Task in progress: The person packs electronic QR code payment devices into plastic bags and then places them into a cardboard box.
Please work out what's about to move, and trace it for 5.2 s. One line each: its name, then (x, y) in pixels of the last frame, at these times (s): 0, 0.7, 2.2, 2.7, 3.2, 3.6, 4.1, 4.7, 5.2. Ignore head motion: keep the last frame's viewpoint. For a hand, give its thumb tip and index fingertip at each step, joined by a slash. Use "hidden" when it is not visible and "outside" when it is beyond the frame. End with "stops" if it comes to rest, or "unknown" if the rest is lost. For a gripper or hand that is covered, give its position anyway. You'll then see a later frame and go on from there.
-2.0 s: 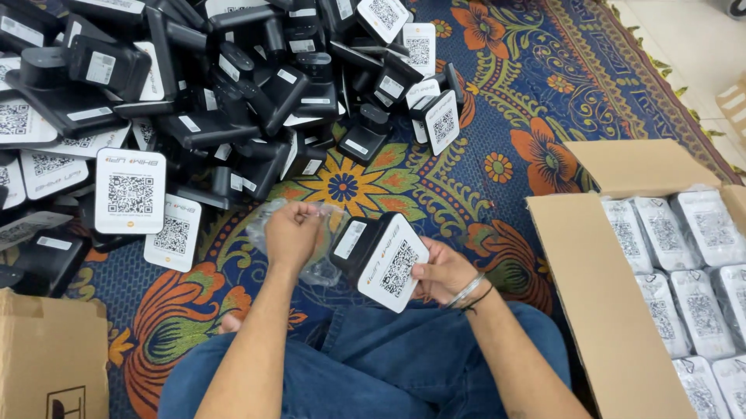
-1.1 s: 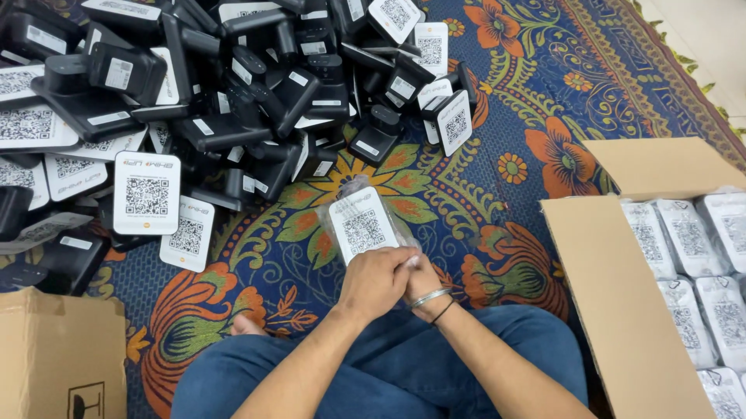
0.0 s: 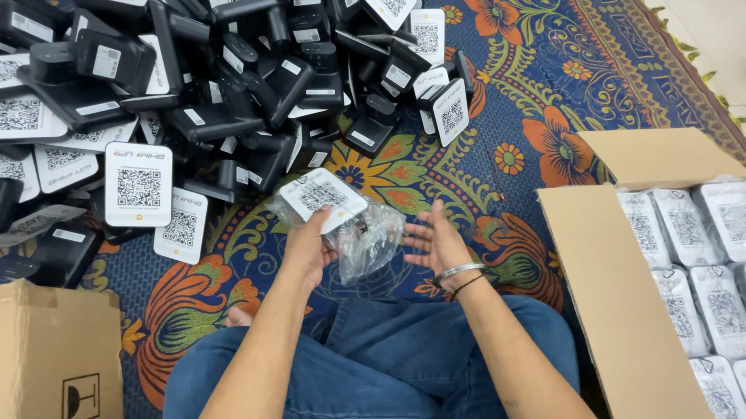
QR code payment device: (323, 200) (382, 242) (620, 281) outside outside outside outside outside hidden
clear plastic bag: (347, 227) (382, 254) (612, 271) outside outside outside outside outside hidden
left hand: (322, 206)/(334, 214) (364, 252)/(354, 246) (517, 279)/(519, 251) outside outside/(745, 379) outside/(745, 375) outside/(729, 381) (525, 236)/(517, 234) outside
right hand: (423, 207)/(413, 219) (395, 249)/(411, 250) (543, 272)/(531, 260) outside outside outside outside (572, 273)/(562, 264) (161, 348)/(156, 333)

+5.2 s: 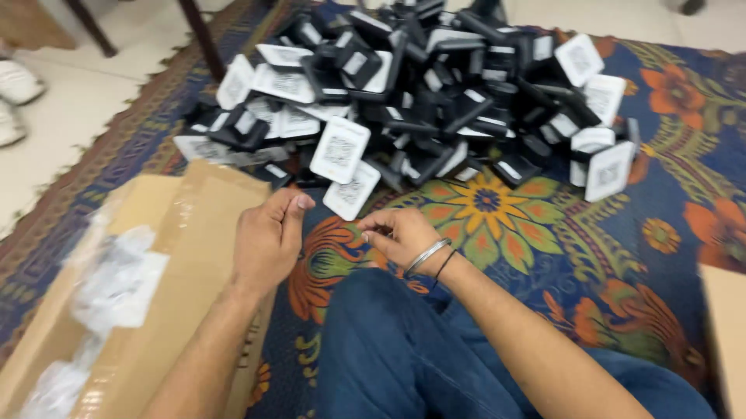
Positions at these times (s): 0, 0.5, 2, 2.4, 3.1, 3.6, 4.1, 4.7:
clear plastic bag: hidden (88, 273) (385, 212) (532, 263) (520, 254) (500, 266) (441, 271) (498, 254)
left hand: (301, 196)/(304, 207) (68, 281)/(42, 279) (323, 201)/(320, 184) (522, 257)/(551, 226) (493, 250)/(490, 248) (486, 256)/(488, 254) (503, 270)/(504, 265) (492, 284)/(501, 258)
right hand: (367, 236)/(363, 227) (107, 324)/(68, 293) (442, 227)/(439, 206) (546, 262)/(548, 257) (550, 264)/(551, 263) (542, 259)/(575, 242) (500, 290)/(509, 253) (509, 282)/(512, 279)

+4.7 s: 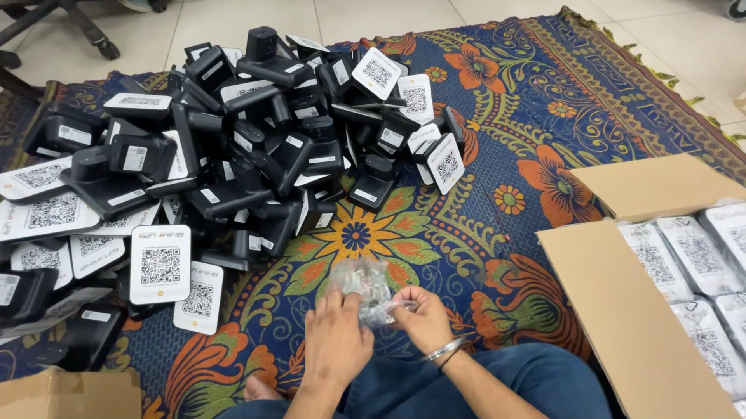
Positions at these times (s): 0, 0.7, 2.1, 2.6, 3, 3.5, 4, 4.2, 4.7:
QR code payment device: (198, 298) (198, 298) (198, 298) (207, 276) (238, 298) (416, 275) (360, 305) stops
clear plastic bag: (364, 291) (363, 310) (257, 302) (159, 298) (185, 279) (347, 278) (325, 324) (325, 321) (335, 298)
left hand: (363, 333)/(362, 300) (331, 301)/(340, 292) (222, 301)/(210, 291) (159, 292)/(151, 296) (156, 283)/(153, 284) (321, 259)/(320, 254) (332, 282)/(335, 282) (329, 284)/(337, 281) (355, 298)/(359, 294)
right hand: (391, 309)/(393, 304) (380, 334)/(389, 325) (298, 288)/(295, 288) (209, 298)/(216, 296) (255, 305)/(262, 300) (438, 267)/(420, 268) (377, 299)/(369, 303) (377, 298)/(368, 303) (378, 291)/(380, 297)

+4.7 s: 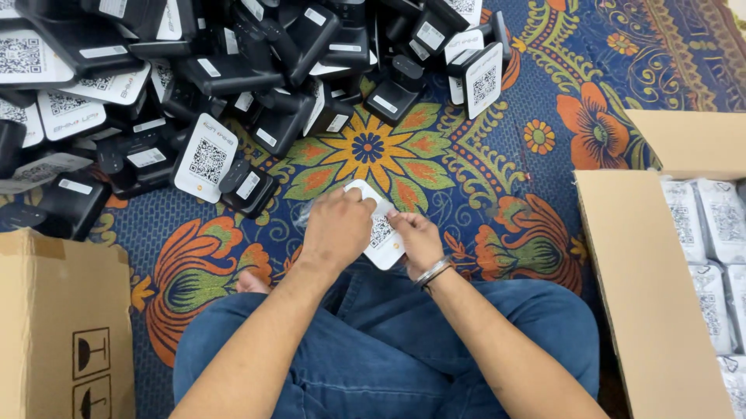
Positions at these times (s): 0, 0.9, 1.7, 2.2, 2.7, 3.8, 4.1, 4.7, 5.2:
QR code payment device: (375, 226) (376, 190) (379, 216) (382, 227) (379, 220) (418, 190) (416, 201) (422, 194) (410, 192)
clear plastic bag: (344, 215) (377, 191) (383, 217) (384, 222) (388, 215) (407, 212) (411, 223) (419, 215) (417, 215)
left hand: (366, 219)/(370, 215) (387, 225)/(380, 213) (339, 204)/(337, 200) (363, 211)/(357, 205) (371, 227)/(367, 217) (352, 192)/(351, 205) (363, 271)/(356, 256) (396, 263)/(387, 251) (431, 262)/(394, 187)
right hand: (386, 216)/(387, 223) (405, 206)/(404, 198) (430, 194)/(435, 190) (429, 195)/(439, 195) (419, 203)/(421, 200) (441, 197)/(437, 185) (447, 194)/(443, 177) (443, 194)/(421, 194) (404, 215)/(404, 187)

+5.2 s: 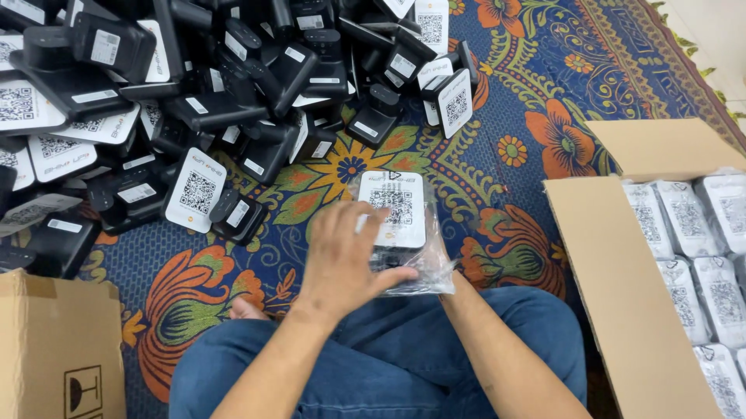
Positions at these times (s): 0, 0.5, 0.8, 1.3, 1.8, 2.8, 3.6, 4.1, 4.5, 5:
QR code payment device: (393, 209) (372, 222) (396, 210) (390, 201) (387, 204) (365, 231) (385, 238) (388, 217) (471, 230) (690, 343)
clear plastic bag: (401, 230) (376, 227) (407, 230) (390, 212) (392, 218) (362, 225) (382, 246) (387, 212) (470, 224) (690, 338)
left hand: (416, 273)/(376, 205) (415, 271)/(414, 260) (418, 266)/(400, 225) (369, 246)/(351, 237) (363, 249)/(356, 217) (348, 225)/(341, 224) (363, 250)/(349, 248) (335, 207)/(362, 222) (424, 241)/(427, 232) (605, 306)/(610, 296)
right hand: (390, 231)/(388, 205) (408, 213)/(387, 215) (424, 198)/(390, 193) (390, 229)/(383, 211) (394, 221)/(408, 192) (393, 256)/(385, 259) (390, 254)/(390, 234) (408, 247)/(404, 234) (471, 267)/(475, 242) (709, 323)/outside

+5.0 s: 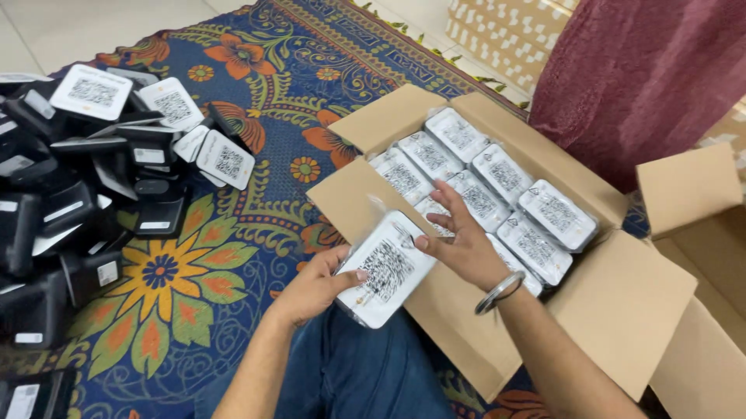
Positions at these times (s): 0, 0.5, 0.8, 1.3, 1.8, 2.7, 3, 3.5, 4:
QR code payment device: (386, 269) (446, 178) (417, 164) (413, 163) (402, 166) stops
clear plastic bag: (385, 265) (445, 182) (417, 168) (413, 167) (406, 168) stops
left hand: (365, 267)/(372, 254) (402, 155)/(425, 156) (402, 178)/(397, 170) (415, 180)/(404, 172) (239, 253)/(235, 250) unknown
right hand: (420, 238)/(437, 190) (471, 179)/(462, 179) (435, 157)/(438, 164) (432, 159)/(451, 163) (266, 223)/(271, 207) outside outside outside outside

